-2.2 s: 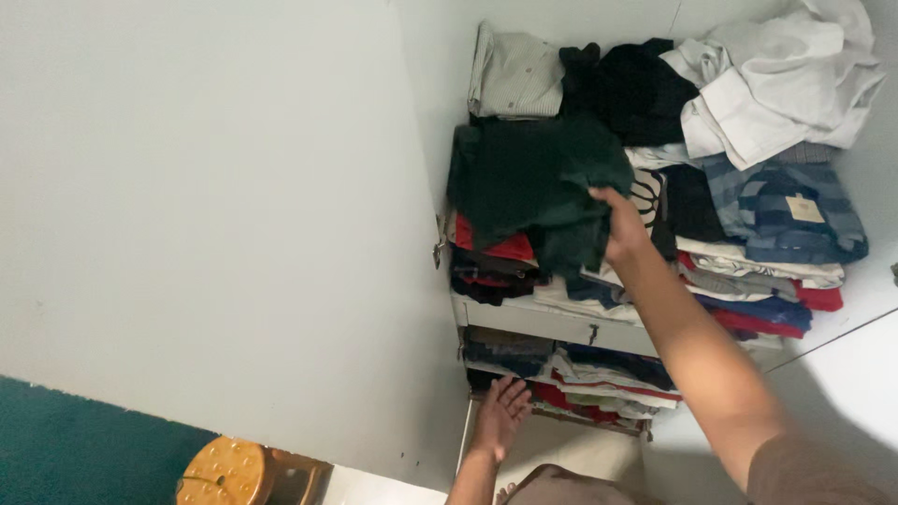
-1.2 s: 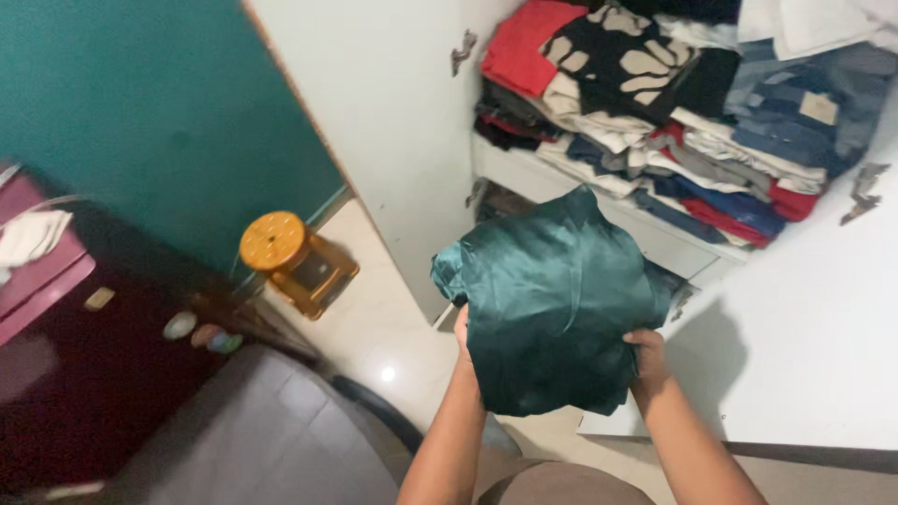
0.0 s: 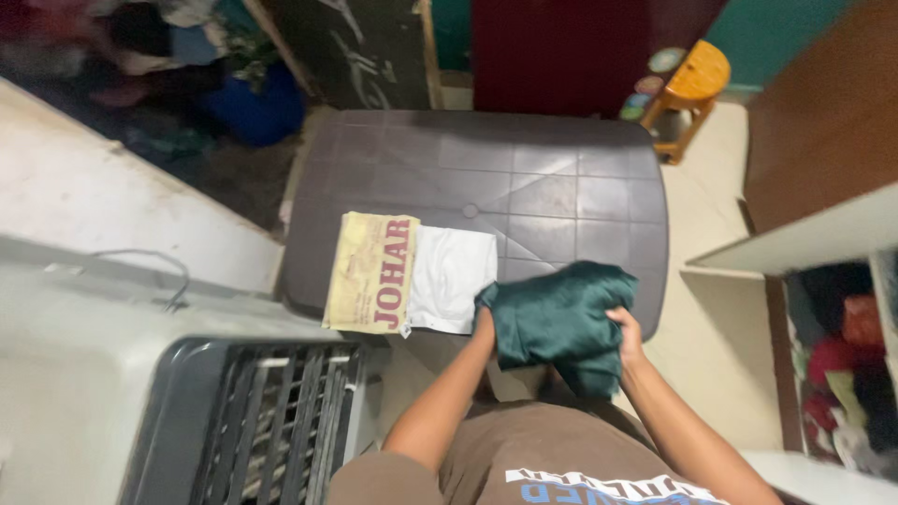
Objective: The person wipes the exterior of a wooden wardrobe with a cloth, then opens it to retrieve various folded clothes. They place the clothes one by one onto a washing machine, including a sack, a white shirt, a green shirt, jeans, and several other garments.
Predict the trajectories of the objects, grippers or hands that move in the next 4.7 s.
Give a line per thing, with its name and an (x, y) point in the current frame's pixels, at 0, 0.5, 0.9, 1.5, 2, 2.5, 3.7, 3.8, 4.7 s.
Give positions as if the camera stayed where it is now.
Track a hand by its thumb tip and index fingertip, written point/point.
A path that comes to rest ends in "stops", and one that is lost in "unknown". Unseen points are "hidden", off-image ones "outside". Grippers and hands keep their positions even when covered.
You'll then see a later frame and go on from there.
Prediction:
dark green satin shirt: (558, 323) (526, 300) (521, 300) (551, 301) stops
left hand: (501, 291)/(520, 293) (495, 321)/(466, 305) (483, 324)/(467, 310) (594, 401)/(591, 380) (764, 473)/(761, 464) (858, 475)/(856, 469) outside outside outside
right hand: (608, 313)/(586, 305) (560, 323)/(579, 309) (557, 332)/(573, 314) (717, 441)/(723, 435) outside outside outside outside outside

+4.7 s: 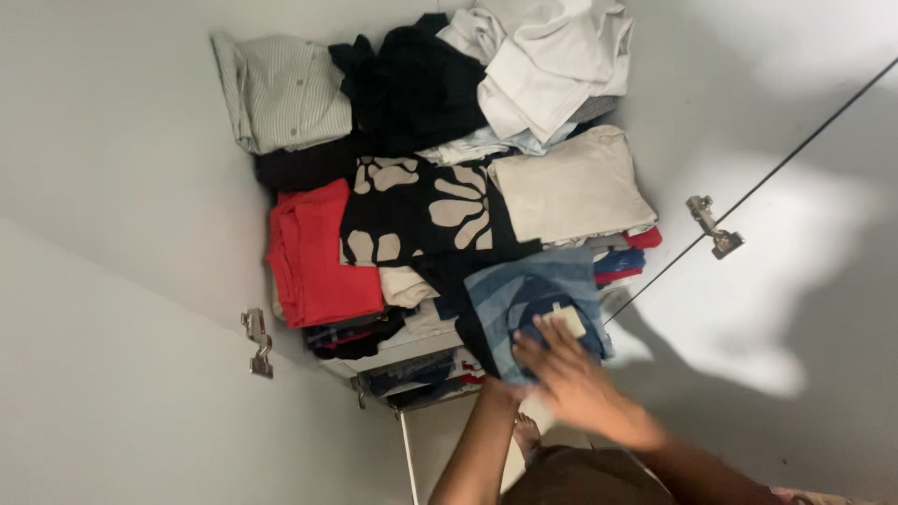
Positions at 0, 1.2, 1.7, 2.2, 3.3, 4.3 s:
blue checked shirt with black garment: (533, 311) outside outside outside outside outside
left hand: (498, 308)/(540, 296) outside outside outside outside outside
right hand: (534, 368)/(523, 342) outside outside outside outside outside

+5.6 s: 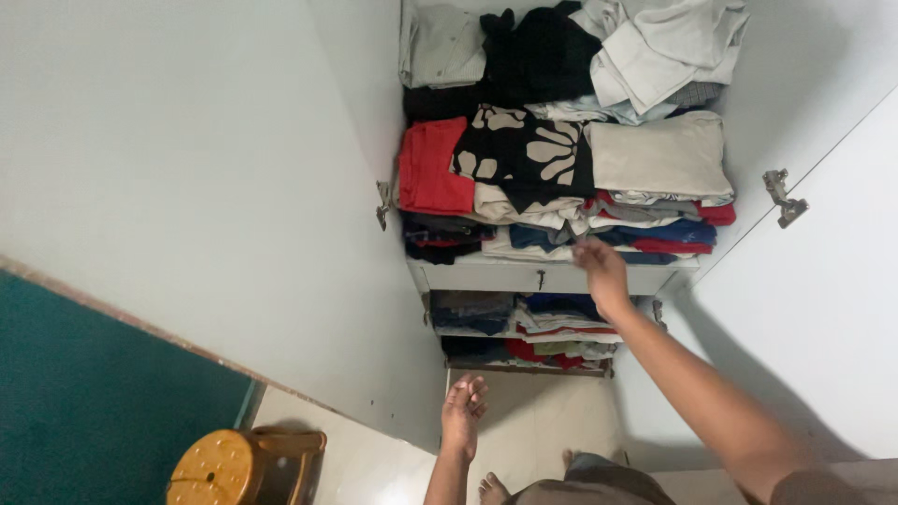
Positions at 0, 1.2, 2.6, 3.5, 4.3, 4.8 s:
black and cream floral garment: (523, 154) (541, 142) (542, 138) (522, 169) (509, 408) outside
left hand: (465, 385)/(470, 376) (477, 348)/(484, 348) (464, 356)/(471, 354) (479, 246)/(505, 242) (460, 380)/(496, 362) outside
right hand: (583, 253)/(579, 248) (520, 180)/(524, 146) (528, 182)/(523, 132) (534, 210)/(511, 180) (560, 310)/(523, 289) (541, 462)/outside

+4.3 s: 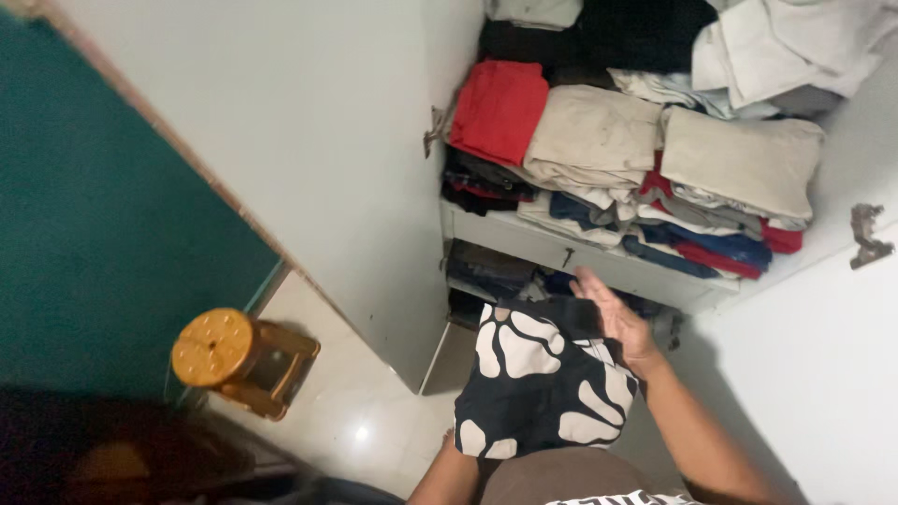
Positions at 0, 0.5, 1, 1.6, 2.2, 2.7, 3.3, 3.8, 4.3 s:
black and cream floral garment: (540, 382) outside outside outside outside stops
left hand: (500, 342)/(537, 336) outside outside outside outside outside (498, 467)/(508, 461) (493, 319)/(505, 316) (477, 168)/(492, 165)
right hand: (620, 305)/(583, 273) (550, 439)/(514, 474) outside outside outside outside (607, 446)/(594, 440) (553, 268)/(540, 265) (515, 163)/(506, 178)

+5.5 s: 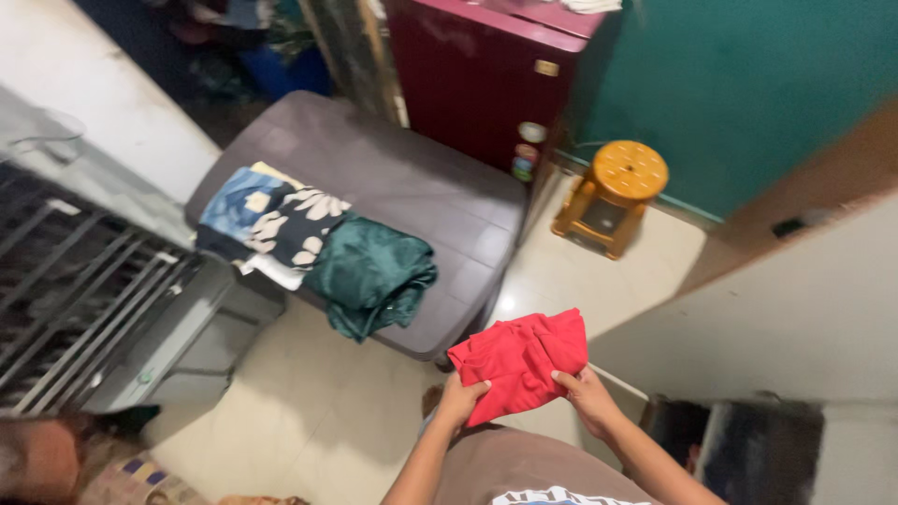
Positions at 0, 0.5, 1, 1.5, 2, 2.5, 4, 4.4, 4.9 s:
folded red garment: (522, 363) (427, 273) (273, 173) (234, 179) stops
folded off-white garment: outside outside outside outside outside outside outside (785, 411) (614, 368)
left hand: (489, 381)/(486, 364) (404, 291)/(401, 274) (263, 196)/(256, 188) (311, 241)/(278, 244) (508, 310)/(519, 306) (623, 386)/(633, 383) (885, 494)/outside (785, 367)/(807, 393) (594, 308)/(626, 329)
right hand: (555, 370)/(549, 354) (453, 281)/(456, 269) (404, 228)/(406, 221) (458, 291)/(460, 286) (606, 384)/(611, 375) (840, 500)/(848, 492) outside (819, 484)/outside (651, 404)/(659, 386)

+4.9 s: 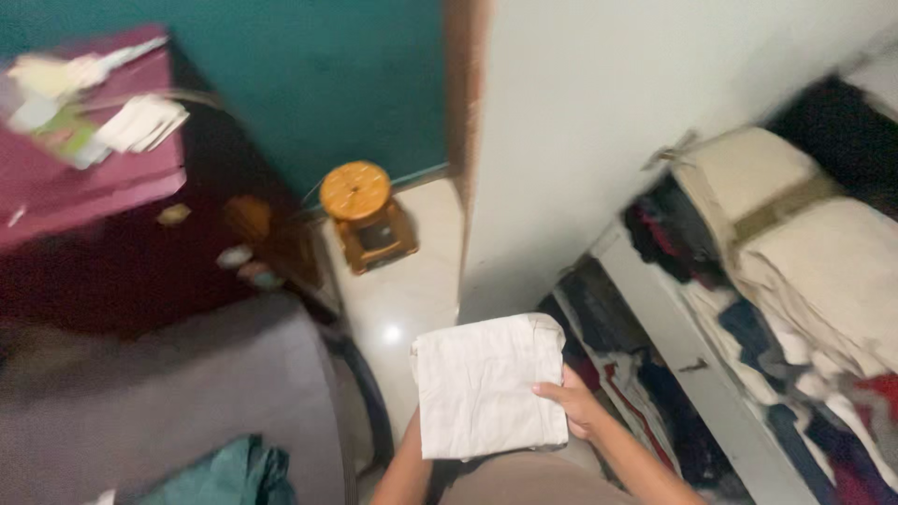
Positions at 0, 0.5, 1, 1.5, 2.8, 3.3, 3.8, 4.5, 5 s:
folded off-white garment: (491, 386) (398, 412) (213, 437) (187, 472) stops
cream trousers with olive shirt: (828, 281) hidden hidden hidden (840, 218) (851, 237) (816, 248) (571, 303) (437, 355)
left hand: (434, 360)/(472, 348) (378, 441)/(384, 429) (202, 482)/(212, 466) (257, 468)/(284, 474) (544, 320)/(556, 330) (625, 260)/(638, 276) (672, 240)/(694, 269) (541, 271)/(572, 286) (361, 352)/(401, 336)
right hand: (535, 386)/(532, 361) (426, 408)/(420, 371) (303, 395)/(299, 377) (418, 390)/(418, 381) (755, 229)/(787, 192) (779, 241)/(817, 208) (777, 275)/(810, 230) (632, 313)/(610, 305) (486, 344)/(469, 329)

